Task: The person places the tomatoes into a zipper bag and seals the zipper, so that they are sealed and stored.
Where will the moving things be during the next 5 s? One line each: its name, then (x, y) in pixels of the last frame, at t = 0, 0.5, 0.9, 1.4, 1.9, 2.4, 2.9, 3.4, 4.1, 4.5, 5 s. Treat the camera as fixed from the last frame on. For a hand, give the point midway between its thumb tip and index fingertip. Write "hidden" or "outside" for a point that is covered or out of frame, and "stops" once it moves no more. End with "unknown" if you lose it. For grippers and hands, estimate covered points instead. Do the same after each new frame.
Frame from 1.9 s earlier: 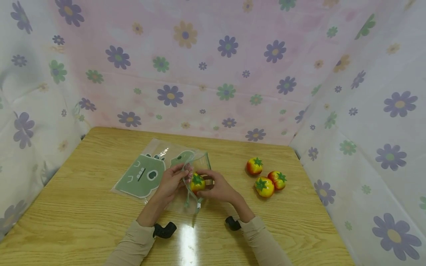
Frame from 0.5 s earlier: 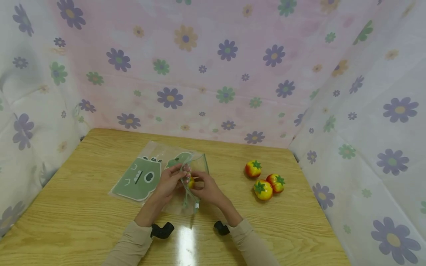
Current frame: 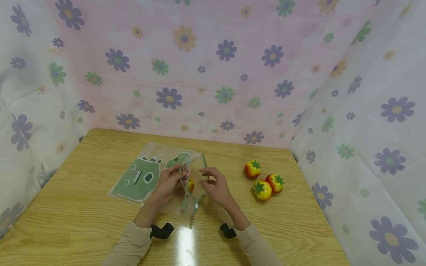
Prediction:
red and yellow tomato: (262, 191) (262, 191) (262, 191) (262, 191) (262, 190) (262, 189) (258, 190) (256, 191) (252, 191) (248, 190) (237, 191)
right hand: (204, 176) (223, 173) (238, 174) (256, 176) (264, 182) (264, 185) (264, 189) (262, 189) (255, 189) (253, 189) (243, 191)

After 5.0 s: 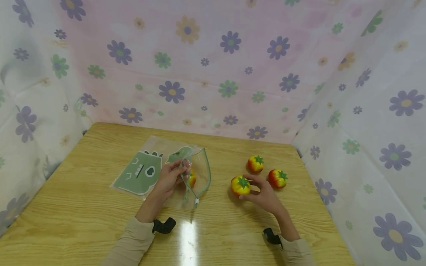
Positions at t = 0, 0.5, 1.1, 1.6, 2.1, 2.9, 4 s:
red and yellow tomato: (240, 186) (228, 187) (220, 183) (212, 184) (207, 185) (205, 180) (200, 179)
right hand: (246, 187) (233, 188) (224, 184) (217, 184) (213, 186) (210, 181) (205, 179)

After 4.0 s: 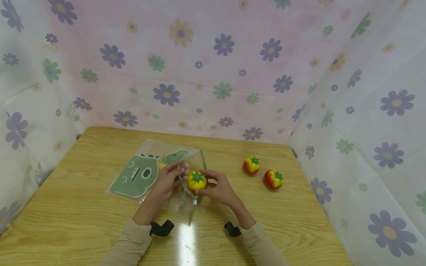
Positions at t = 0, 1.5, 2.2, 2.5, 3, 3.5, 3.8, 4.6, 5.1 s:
red and yellow tomato: (196, 181) (196, 182) (194, 180) (194, 180) (193, 179) (192, 179) (192, 178) (186, 184) (184, 184)
right hand: (201, 182) (202, 182) (199, 181) (199, 181) (198, 179) (197, 179) (197, 178) (193, 179) (203, 177)

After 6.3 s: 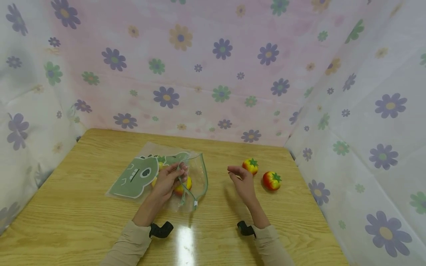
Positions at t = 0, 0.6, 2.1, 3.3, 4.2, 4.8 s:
red and yellow tomato: (250, 167) (250, 167) (248, 165) (248, 164) (242, 164) (230, 166)
right hand: (233, 171) (252, 163) (256, 161) (255, 164) (248, 163) (235, 166)

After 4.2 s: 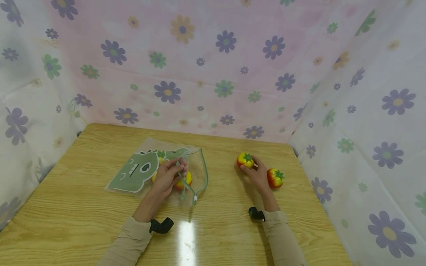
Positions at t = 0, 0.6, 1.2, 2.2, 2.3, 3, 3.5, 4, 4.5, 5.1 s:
red and yellow tomato: (245, 161) (232, 163) (222, 170) (214, 176) (212, 177) (204, 180) (202, 182) (199, 181) (198, 180) (195, 180)
right hand: (251, 161) (238, 163) (228, 172) (219, 177) (217, 178) (210, 182) (206, 184) (204, 183) (203, 181) (199, 180)

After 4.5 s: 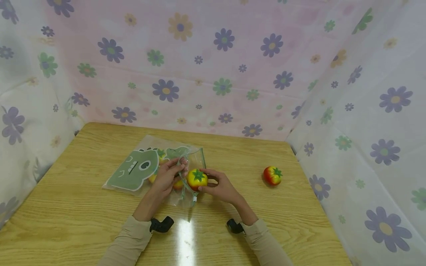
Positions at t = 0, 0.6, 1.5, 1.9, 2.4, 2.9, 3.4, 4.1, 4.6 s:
red and yellow tomato: (197, 179) (194, 179) (189, 180) (187, 180) (183, 181) stops
right hand: (202, 179) (198, 179) (194, 179) (192, 179) (187, 178) (191, 178) (215, 166) (265, 159) (274, 173)

